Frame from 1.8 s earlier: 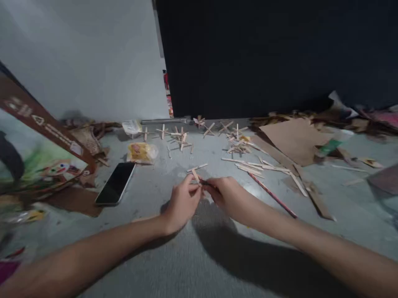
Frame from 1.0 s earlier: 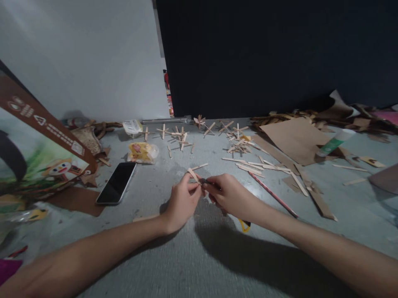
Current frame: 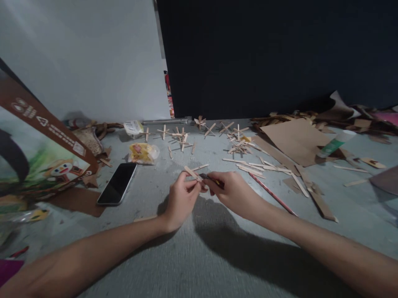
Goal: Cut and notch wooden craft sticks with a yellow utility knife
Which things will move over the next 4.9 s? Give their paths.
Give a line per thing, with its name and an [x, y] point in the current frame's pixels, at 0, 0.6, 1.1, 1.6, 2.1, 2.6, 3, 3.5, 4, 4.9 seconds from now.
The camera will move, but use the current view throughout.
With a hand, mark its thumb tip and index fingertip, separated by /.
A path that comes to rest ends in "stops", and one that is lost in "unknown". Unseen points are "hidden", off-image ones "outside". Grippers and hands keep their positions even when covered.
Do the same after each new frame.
left hand: [202, 182]/[197, 180] [200, 183]/[197, 183] [202, 186]/[202, 180] [203, 188]/[204, 182] [203, 189]/[205, 182] [205, 187]/[206, 179] [207, 182]/[201, 181] stops
right hand: [205, 181]/[209, 193] [206, 185]/[206, 193] [211, 189]/[207, 193] [213, 192]/[208, 195] [213, 191]/[209, 196] [221, 196]/[211, 194] [219, 189]/[213, 195] [212, 191]/[208, 196] [212, 192]/[207, 197] [213, 194]/[209, 198]

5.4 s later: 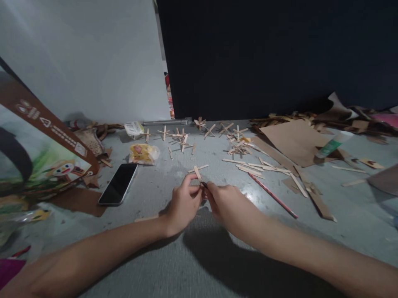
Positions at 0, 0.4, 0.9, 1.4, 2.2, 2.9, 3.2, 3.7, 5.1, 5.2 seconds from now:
yellow and black utility knife: [207, 189] [207, 190] [222, 207] [222, 208] [220, 206] [242, 215] [244, 224] [257, 206] [237, 209] [237, 209]
wooden craft stick: [200, 179] [200, 180] [203, 181] [203, 182] [204, 183] [221, 175] [217, 179] hidden [212, 183] [212, 183]
left hand: [205, 188]/[202, 181] [204, 189]/[203, 182] [205, 193]/[206, 185] [206, 197]/[207, 185] [204, 193]/[208, 182] [218, 185]/[223, 176] [215, 175]/[215, 184] [218, 194]/[222, 197] [218, 188]/[210, 190] [217, 188]/[210, 190]
right hand: [212, 197]/[209, 200] [215, 201]/[209, 204] [215, 200]/[210, 204] [215, 199]/[211, 207] [213, 196]/[209, 202] [228, 193]/[222, 197] [221, 194]/[223, 204] [232, 180]/[236, 185] [217, 191]/[225, 204] [217, 191]/[224, 205]

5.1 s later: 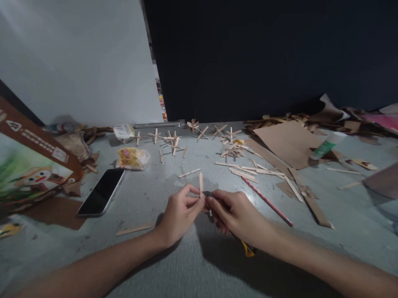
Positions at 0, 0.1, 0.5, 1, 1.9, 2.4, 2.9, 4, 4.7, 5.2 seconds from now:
yellow and black utility knife: [228, 219] [228, 219] [228, 221] [231, 227] [226, 223] [226, 224] [235, 229] [229, 233] [229, 234] [233, 230]
left hand: [207, 196]/[200, 198] [207, 196]/[200, 198] [206, 197]/[201, 199] [204, 201]/[204, 203] [205, 196]/[208, 200] [206, 198]/[207, 203] [206, 195]/[207, 201] [203, 190]/[200, 208] stops
right hand: [206, 199]/[215, 214] [206, 199]/[214, 215] [207, 201]/[213, 215] [209, 203]/[212, 217] [209, 200]/[211, 215] [209, 204]/[210, 217] [206, 202]/[212, 215] [203, 200]/[205, 215] [203, 197]/[206, 215] [205, 196]/[207, 211]

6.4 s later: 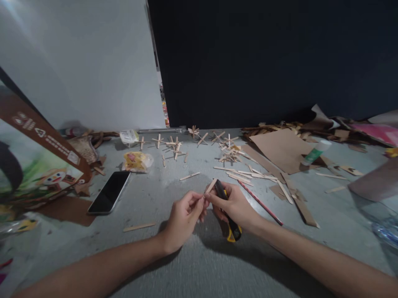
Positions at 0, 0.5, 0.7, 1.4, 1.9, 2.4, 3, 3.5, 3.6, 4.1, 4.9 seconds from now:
yellow and black utility knife: [226, 210] [227, 198] [225, 198] [216, 204] [222, 200] [219, 200] [225, 194] [224, 198] [225, 198] [227, 195] [225, 209]
wooden craft stick: [208, 190] [205, 191] [204, 196] [202, 190] [204, 191] [204, 193] [203, 189] [205, 193] [205, 191] [201, 195] [202, 190]
left hand: [208, 197]/[206, 205] [205, 196]/[204, 203] [206, 197]/[205, 204] [205, 194]/[201, 202] [207, 198]/[203, 204] [207, 200]/[203, 203] [205, 194]/[201, 199] [208, 197]/[205, 204] [207, 196]/[204, 203] [202, 192]/[203, 197] [201, 195]/[202, 199]
right hand: [201, 192]/[210, 200] [208, 193]/[207, 193] [209, 192]/[206, 196] [206, 199]/[202, 202] [208, 195]/[202, 195] [211, 195]/[205, 195] [208, 188]/[211, 194] [206, 191]/[214, 201] [207, 189]/[215, 200] [209, 187]/[209, 183] [208, 194]/[213, 209]

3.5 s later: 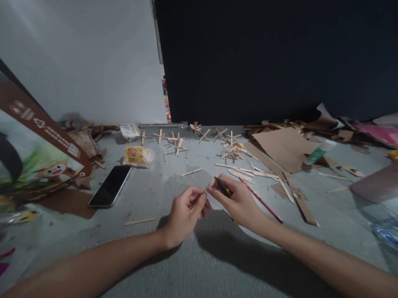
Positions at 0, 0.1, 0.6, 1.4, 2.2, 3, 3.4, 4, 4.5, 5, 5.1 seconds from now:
yellow and black utility knife: [226, 195] [227, 195] [229, 192] [227, 206] [226, 216] [226, 217] [227, 219] [225, 221] [224, 216] stops
left hand: [210, 193]/[206, 200] [209, 192]/[205, 199] [204, 188]/[204, 193] [203, 191]/[203, 195] [203, 198]/[203, 201] [204, 190]/[203, 197] [204, 189]/[202, 198] [202, 186]/[200, 198] [203, 185]/[199, 197] stops
right hand: [208, 187]/[215, 197] [209, 185]/[217, 196] [211, 183]/[210, 179] [210, 191]/[215, 205] [209, 198]/[210, 210] [208, 195]/[209, 211] [207, 196]/[209, 210] [204, 194]/[209, 210] [203, 193]/[209, 209] [204, 193]/[215, 208] [204, 193]/[214, 207]

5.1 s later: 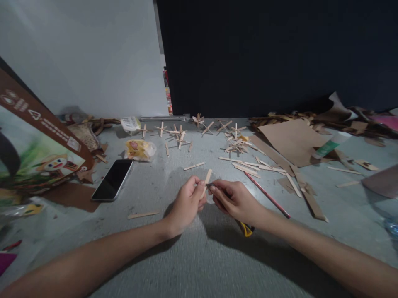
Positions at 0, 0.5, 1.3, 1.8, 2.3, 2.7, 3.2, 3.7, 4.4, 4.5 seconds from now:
yellow and black utility knife: [230, 208] [229, 201] [232, 202] [232, 203] [230, 208] [234, 211] [236, 215] [237, 217] [239, 213] [239, 212]
left hand: [209, 179]/[203, 191] [211, 180]/[205, 191] [209, 184]/[206, 187] [209, 186]/[204, 190] [210, 187]/[205, 193] [210, 189]/[205, 196] [210, 189]/[205, 195] [209, 189]/[205, 194] stops

